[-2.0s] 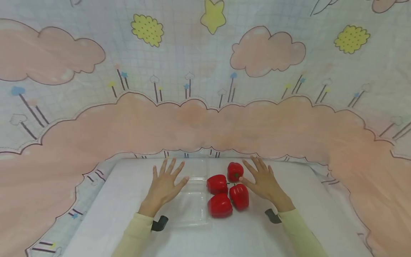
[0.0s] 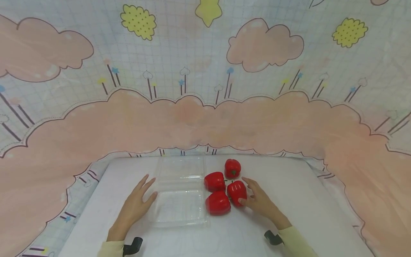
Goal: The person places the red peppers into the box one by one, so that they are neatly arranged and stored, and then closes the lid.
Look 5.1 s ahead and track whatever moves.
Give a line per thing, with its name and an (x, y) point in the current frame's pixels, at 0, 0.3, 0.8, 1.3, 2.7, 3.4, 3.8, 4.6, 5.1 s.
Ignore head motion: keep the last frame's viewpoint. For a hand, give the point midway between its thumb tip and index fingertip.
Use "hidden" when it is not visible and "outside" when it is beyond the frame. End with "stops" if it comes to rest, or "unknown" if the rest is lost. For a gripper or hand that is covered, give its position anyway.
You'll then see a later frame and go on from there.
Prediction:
red bell pepper: (237, 193) (237, 193) (237, 193) (237, 193) (237, 191) (236, 190) (236, 187) (237, 179) (227, 176)
left hand: (151, 185) (149, 190) (148, 195) stops
right hand: (235, 190) (234, 192) (233, 194) (234, 193) (233, 193) (232, 191) (234, 188) (236, 180) (225, 178)

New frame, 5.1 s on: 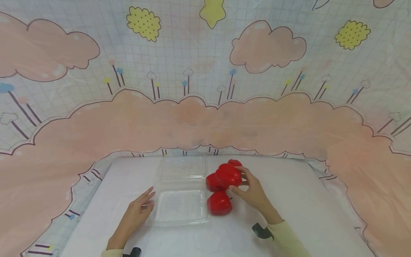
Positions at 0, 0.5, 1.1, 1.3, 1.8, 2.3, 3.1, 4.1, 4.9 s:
red bell pepper: (229, 176) (218, 177) (206, 181) (202, 181) (192, 183) (184, 186) (173, 189) (169, 194) (171, 194)
right hand: (227, 178) (218, 179) (205, 181) (203, 181) (193, 183) (185, 185) (175, 187) (169, 192) (170, 193)

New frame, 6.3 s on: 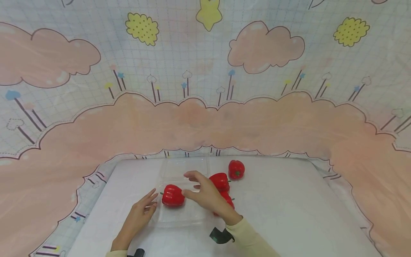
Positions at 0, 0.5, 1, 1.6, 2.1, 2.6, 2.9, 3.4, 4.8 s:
red bell pepper: (226, 201) (226, 201) (226, 201) (226, 201) (226, 201) (226, 201) (218, 202) (220, 202) (219, 191)
right hand: (179, 184) (191, 182) (205, 180) (216, 185) (221, 190) (221, 195) (220, 195) (220, 196) (223, 187)

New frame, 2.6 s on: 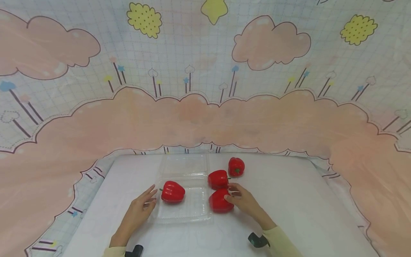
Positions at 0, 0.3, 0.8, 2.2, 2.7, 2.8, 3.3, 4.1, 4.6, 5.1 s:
red bell pepper: (221, 201) (221, 201) (223, 201) (224, 190) (216, 192) (214, 192) (205, 195) (191, 200) (182, 202) (175, 206)
right hand: (221, 192) (220, 192) (220, 193) (223, 185) (216, 187) (214, 187) (205, 190) (192, 195) (182, 197) (175, 201)

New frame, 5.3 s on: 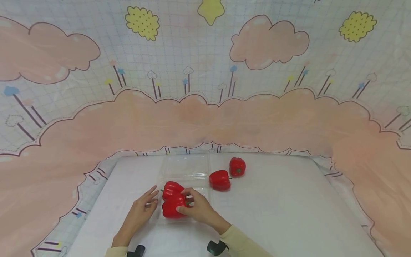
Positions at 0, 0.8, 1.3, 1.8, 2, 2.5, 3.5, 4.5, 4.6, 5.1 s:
right hand: (175, 202) (175, 204) (174, 204) (176, 202) (177, 199) (179, 190) (195, 174) (230, 161) (231, 160) (235, 158)

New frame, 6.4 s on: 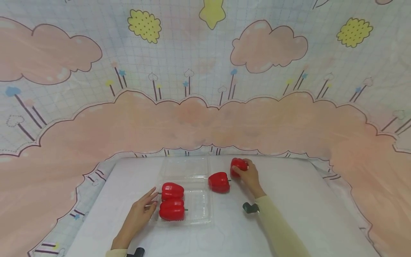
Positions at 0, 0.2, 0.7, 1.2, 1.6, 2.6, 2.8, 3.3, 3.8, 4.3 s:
red bell pepper: (239, 168) (241, 166) (241, 163) (237, 164) (233, 167) (218, 180) (215, 183) (205, 192) (199, 199) (197, 203)
right hand: (235, 164) (237, 163) (237, 160) (234, 162) (230, 165) (214, 180) (211, 183) (202, 190) (197, 197) (195, 202)

